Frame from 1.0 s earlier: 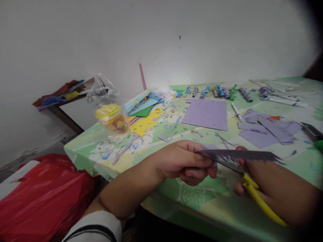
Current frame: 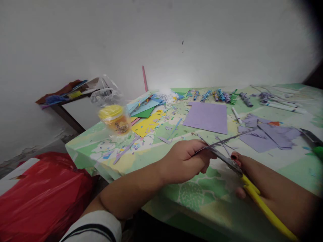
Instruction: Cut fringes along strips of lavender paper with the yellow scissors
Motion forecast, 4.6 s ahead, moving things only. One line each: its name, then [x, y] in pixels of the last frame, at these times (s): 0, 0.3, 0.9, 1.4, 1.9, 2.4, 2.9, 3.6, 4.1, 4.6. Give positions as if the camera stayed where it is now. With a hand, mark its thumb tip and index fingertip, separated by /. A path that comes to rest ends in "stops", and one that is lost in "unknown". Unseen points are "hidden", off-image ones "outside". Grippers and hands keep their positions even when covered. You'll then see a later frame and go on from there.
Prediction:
fringed lavender paper strip: [224, 141] [224, 143] [227, 145] [228, 138] [222, 138] [220, 135] [227, 142] [229, 145] [227, 141] [228, 141]
left hand: [214, 153]/[206, 170] [214, 155]/[208, 168] [211, 158]/[213, 167] [213, 156]/[212, 163] [208, 155]/[206, 164] [208, 152]/[202, 162] [209, 159]/[206, 167] [209, 163]/[207, 171] [209, 159]/[206, 168] [214, 158]/[205, 169]
right hand: [230, 184]/[229, 173] [229, 184]/[228, 170] [229, 181]/[226, 163] [226, 181]/[226, 170] [227, 182]/[231, 171] [225, 184]/[222, 160] [227, 183]/[224, 165] [227, 183]/[225, 166] [225, 180]/[226, 169] [223, 180]/[228, 169]

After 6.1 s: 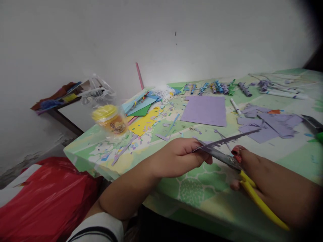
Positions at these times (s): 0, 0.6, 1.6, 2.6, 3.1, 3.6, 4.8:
fringed lavender paper strip: [227, 140] [228, 138] [226, 138] [218, 127] [224, 132] [225, 132] [225, 136]
left hand: [206, 158]/[208, 167] [210, 155]/[207, 165] [209, 157]/[208, 166] [209, 143]/[201, 155] [214, 152]/[206, 162] [214, 152]/[210, 158] [208, 153]/[207, 163]
right hand: [229, 176]/[224, 163] [228, 174]/[225, 160] [231, 175]/[228, 160] [232, 173]/[232, 158] [231, 175]/[224, 157] [228, 174]/[229, 157] [235, 178]/[226, 162]

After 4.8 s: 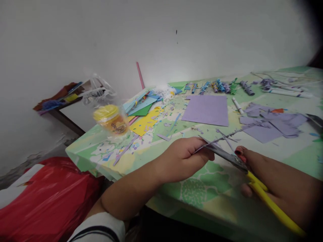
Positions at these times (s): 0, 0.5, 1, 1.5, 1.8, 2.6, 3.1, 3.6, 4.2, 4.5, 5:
yellow-handled scissors: [249, 174] [248, 172] [248, 170] [248, 172] [249, 175] [250, 179] [249, 181] [248, 179] stops
fringed lavender paper strip: [228, 136] [231, 133] [231, 129] [230, 129] [230, 135] [246, 140] [248, 144] [245, 140] [229, 128] [235, 134] [244, 137]
left hand: [210, 154]/[210, 164] [211, 154]/[210, 165] [215, 151]/[212, 164] [207, 150]/[204, 159] [208, 152]/[199, 163] [208, 160]/[200, 168] [209, 163]/[204, 169] [216, 158]/[196, 170] [205, 149]/[195, 160] [208, 156]/[197, 166] [211, 158]/[196, 167]
right hand: [238, 178]/[228, 162] [235, 175]/[228, 161] [233, 174]/[232, 163] [233, 177]/[229, 165] [235, 183]/[228, 165] [239, 186]/[226, 155] [238, 185]/[225, 159] [234, 180]/[227, 161] [238, 181]/[227, 161] [238, 182]/[227, 159] [236, 179]/[226, 160]

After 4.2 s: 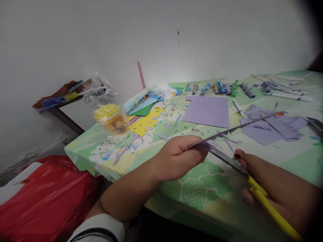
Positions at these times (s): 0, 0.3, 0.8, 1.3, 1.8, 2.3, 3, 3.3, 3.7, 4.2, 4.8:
yellow-handled scissors: [250, 179] [250, 180] [248, 179] [247, 175] [248, 176] [249, 178] [247, 176] [247, 176] [246, 172] [247, 174] [248, 175]
fringed lavender paper strip: [232, 130] [238, 136] [247, 139] [245, 137] [234, 133] [236, 134] [242, 134] [246, 141] [215, 115] [230, 126] [233, 129]
left hand: [208, 150]/[197, 161] [210, 158]/[199, 168] [213, 160]/[198, 169] [214, 154]/[195, 164] [211, 152]/[197, 164] [209, 156]/[198, 165] [218, 156]/[199, 165] [213, 160]/[195, 165] [201, 140]/[193, 150] [210, 148]/[198, 160] [211, 152]/[199, 164]
right hand: [239, 183]/[228, 163] [239, 185]/[228, 161] [237, 181]/[227, 162] [234, 177]/[229, 159] [233, 182]/[227, 161] [237, 183]/[227, 164] unknown

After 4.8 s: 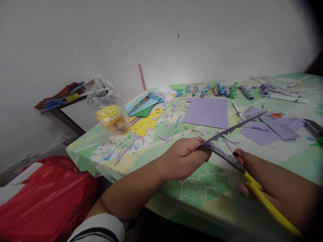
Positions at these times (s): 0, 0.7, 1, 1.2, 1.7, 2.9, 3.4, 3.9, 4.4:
fringed lavender paper strip: [231, 130] [233, 133] [237, 133] [238, 134] [231, 128] [234, 130] [240, 136] [231, 124] [235, 130]
left hand: [209, 151]/[198, 163] [212, 152]/[198, 164] [214, 155]/[199, 167] [216, 155]/[198, 165] [208, 149]/[197, 161] [214, 154]/[200, 167] [216, 159]/[200, 166] [210, 146]/[204, 158] [210, 151]/[199, 159]

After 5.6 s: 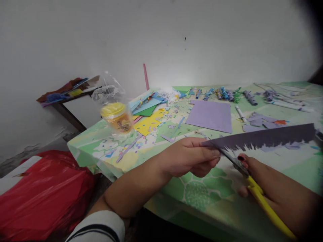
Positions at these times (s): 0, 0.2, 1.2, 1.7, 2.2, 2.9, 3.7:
fringed lavender paper strip: [259, 138] [253, 124] [231, 120] [255, 137] [250, 144] [249, 143] [256, 140]
left hand: [232, 154]/[211, 165] [226, 147]/[212, 161] [209, 142]/[204, 153] [214, 155]/[210, 164] [215, 158]/[210, 168] [214, 159]/[210, 167] [219, 159]/[209, 169]
right hand: [233, 182]/[235, 175] [235, 183]/[233, 172] [239, 185]/[236, 171] [241, 188]/[232, 168] unknown

